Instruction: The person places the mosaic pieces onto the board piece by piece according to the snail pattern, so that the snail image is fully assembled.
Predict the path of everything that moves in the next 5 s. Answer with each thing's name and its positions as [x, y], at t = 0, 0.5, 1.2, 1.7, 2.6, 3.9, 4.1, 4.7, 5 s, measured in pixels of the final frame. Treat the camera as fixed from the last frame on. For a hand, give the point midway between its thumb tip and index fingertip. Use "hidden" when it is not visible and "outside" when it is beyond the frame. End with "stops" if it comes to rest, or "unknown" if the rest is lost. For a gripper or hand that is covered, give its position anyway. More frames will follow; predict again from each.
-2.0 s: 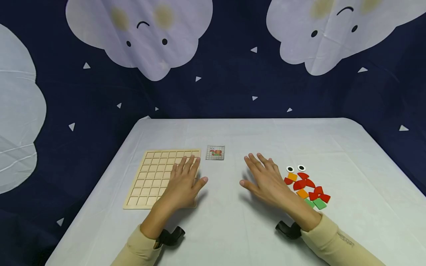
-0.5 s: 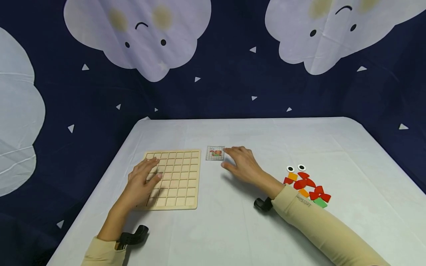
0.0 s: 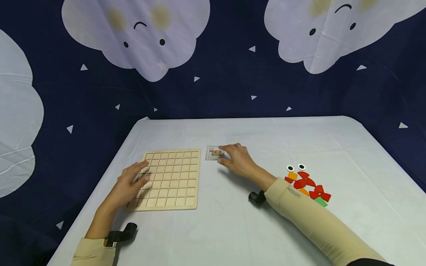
wooden grid board: [164, 178] [164, 178] [164, 178] [164, 178] [175, 179] [228, 181] [232, 181] [239, 180] [239, 180]
snail pattern card: [215, 153] [215, 153] [215, 153] [215, 153] [222, 155] [266, 158] [270, 158] [278, 157] [278, 158]
left hand: [148, 170] [142, 172] [138, 174] [138, 177] [146, 179] [198, 179] [201, 179] [209, 179] [209, 178]
right hand: [218, 154] [217, 151] [216, 151] [216, 152] [225, 157] [270, 159] [275, 158] [283, 157] [282, 158]

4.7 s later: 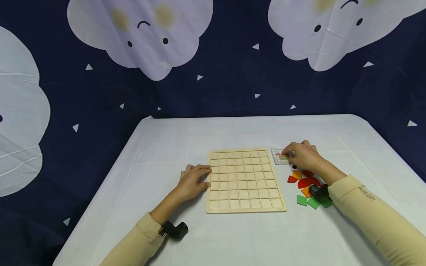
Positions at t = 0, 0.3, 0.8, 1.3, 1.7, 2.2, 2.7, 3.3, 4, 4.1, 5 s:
red quarter-circle tile: [315, 181] [315, 181] [315, 181] [315, 181] [315, 181] [315, 181] [315, 181] [315, 180] [292, 166] [282, 164] [258, 163]
right hand: [287, 156] [286, 156] [291, 153] [307, 160] [312, 169] [314, 175] [314, 181] [315, 181] [291, 168] [283, 166] [257, 165]

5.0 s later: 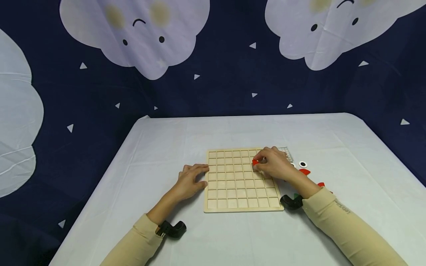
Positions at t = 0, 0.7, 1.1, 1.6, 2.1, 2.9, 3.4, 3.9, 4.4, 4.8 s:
red quarter-circle tile: [289, 178] [289, 178] [289, 178] [289, 178] [289, 178] [290, 177] [290, 179] [291, 179] [279, 174] [265, 172]
right hand: [254, 165] [255, 167] [255, 168] [255, 165] [276, 161] [287, 177] [288, 180] [289, 180] [279, 175] [263, 174]

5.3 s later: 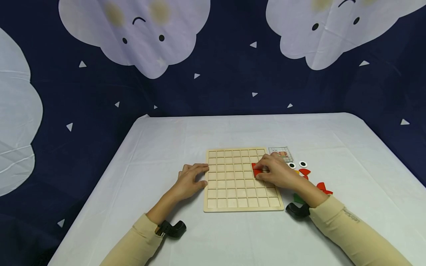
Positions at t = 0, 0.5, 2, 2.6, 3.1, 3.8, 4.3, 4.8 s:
right hand: [256, 174] [256, 174] [289, 173] [305, 187] [306, 191] [302, 195] [305, 190] [303, 191]

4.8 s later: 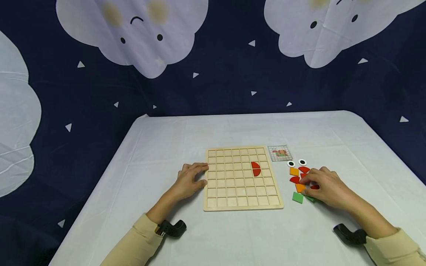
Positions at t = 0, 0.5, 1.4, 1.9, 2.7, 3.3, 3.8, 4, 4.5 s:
orange square tile: [300, 188] [300, 188] [261, 165] [247, 163] stops
right hand: [302, 189] [302, 189] [264, 167] [248, 165] [247, 166] [247, 167] [263, 158] [273, 159] [294, 167]

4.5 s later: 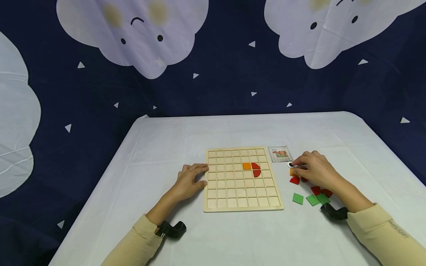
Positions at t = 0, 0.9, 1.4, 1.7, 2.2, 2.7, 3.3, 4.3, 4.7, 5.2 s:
orange square tile: [293, 172] [283, 172] [280, 172] [281, 172] [271, 168] [252, 169] [247, 172] stops
right hand: [294, 168] [287, 173] [282, 174] [282, 173] [273, 170] [253, 171] [249, 173] [249, 175] [252, 173] [277, 164]

